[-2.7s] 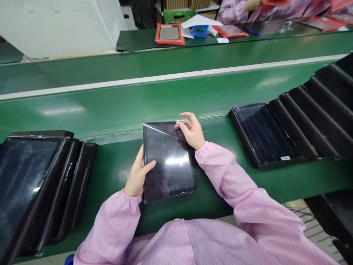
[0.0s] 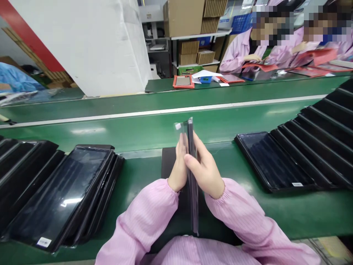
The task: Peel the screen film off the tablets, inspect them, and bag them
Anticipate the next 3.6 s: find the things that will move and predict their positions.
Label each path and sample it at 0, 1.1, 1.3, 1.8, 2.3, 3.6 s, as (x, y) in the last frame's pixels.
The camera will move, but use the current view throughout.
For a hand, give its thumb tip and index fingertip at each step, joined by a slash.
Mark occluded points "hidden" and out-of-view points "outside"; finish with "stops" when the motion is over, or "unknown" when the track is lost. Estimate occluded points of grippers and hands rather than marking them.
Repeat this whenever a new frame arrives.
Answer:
gray tablet: (192, 177) (185, 153) (187, 155) (191, 160) (194, 169) (193, 170)
left hand: (185, 146)/(184, 132) (176, 125)/(178, 109) (177, 126)/(178, 109) (179, 130)/(179, 112) (185, 138)/(182, 118) (190, 161)/(189, 156)
right hand: (182, 151)/(187, 125) (184, 142)/(180, 128) (187, 144)/(182, 129) (191, 149)/(186, 135) (196, 158)/(192, 142) (196, 162)/(192, 143)

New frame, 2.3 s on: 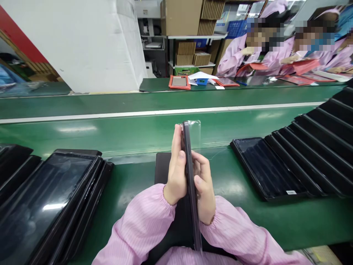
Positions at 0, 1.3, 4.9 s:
gray tablet: (192, 185) (191, 188) (199, 153)
left hand: (182, 149)/(178, 125) (187, 178)/(186, 168) (185, 140)/(182, 133)

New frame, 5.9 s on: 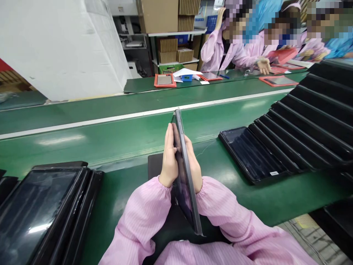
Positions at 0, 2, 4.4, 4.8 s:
gray tablet: (185, 172) (185, 193) (162, 164) (164, 168)
left hand: (175, 144)/(174, 123) (175, 158)/(177, 130) (159, 193)/(159, 180) (158, 195)/(157, 180)
right hand: (182, 144)/(177, 131) (181, 178)/(173, 135) (143, 251)/(143, 252) (195, 150)/(195, 150)

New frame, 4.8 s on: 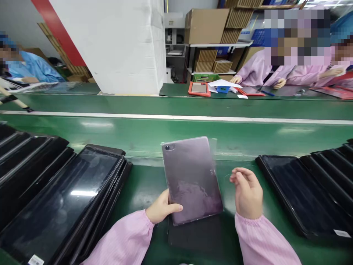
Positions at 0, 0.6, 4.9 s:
gray tablet: (192, 180) (240, 209) (77, 192)
stack of tablets with foam pads: (72, 206) (72, 206) (80, 210)
left hand: (184, 209)/(182, 191) (186, 200)/(186, 182) (49, 241)/(50, 239)
right hand: (234, 172)/(233, 172) (238, 200)/(227, 180) unknown

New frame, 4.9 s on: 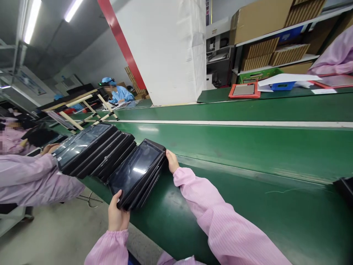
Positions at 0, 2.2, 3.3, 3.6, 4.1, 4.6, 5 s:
stack of tablets with foam pads: (138, 177) (121, 162) stops
black-screen tablet with barcode label: hidden (183, 188) (201, 198) (203, 194) (204, 192) (203, 187) (203, 187)
black-screen tablet with barcode label: hidden (234, 209) (266, 221) (266, 217) (261, 210) stops
clear screen film with barcode label: hidden (182, 187) (201, 198) (203, 195) (206, 193) (204, 193) (215, 195)
left hand: (122, 192)/(123, 190) (174, 184)/(170, 176) (199, 161)/(197, 155) (201, 159)/(198, 152) (186, 185)/(190, 165) (180, 186)/(191, 164) (180, 182)/(191, 164)

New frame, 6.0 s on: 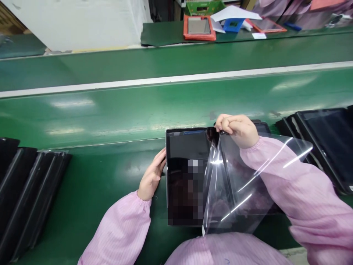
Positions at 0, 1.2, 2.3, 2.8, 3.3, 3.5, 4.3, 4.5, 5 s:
black-screen tablet with barcode label: (197, 178) (197, 178) (197, 186) (195, 181) (193, 184) (193, 183) (210, 187) stops
black-screen tablet with barcode label: (251, 173) (251, 173) (251, 173) (251, 173) (251, 173) (251, 173) (257, 176) stops
clear screen film with barcode label: (248, 184) (200, 183) (180, 180) (184, 187) (187, 191) (191, 188) (210, 187) stops
left hand: (161, 177)/(169, 148) (157, 178)/(169, 150) (174, 176)/(167, 150) (170, 177)/(162, 153) (166, 177)/(160, 156) (168, 173)/(159, 151) (241, 216)/(264, 198) (243, 219)/(270, 206) (255, 219)/(254, 219)
right hand: (222, 126)/(233, 135) (215, 131)/(214, 134) (199, 131)/(195, 126) unknown

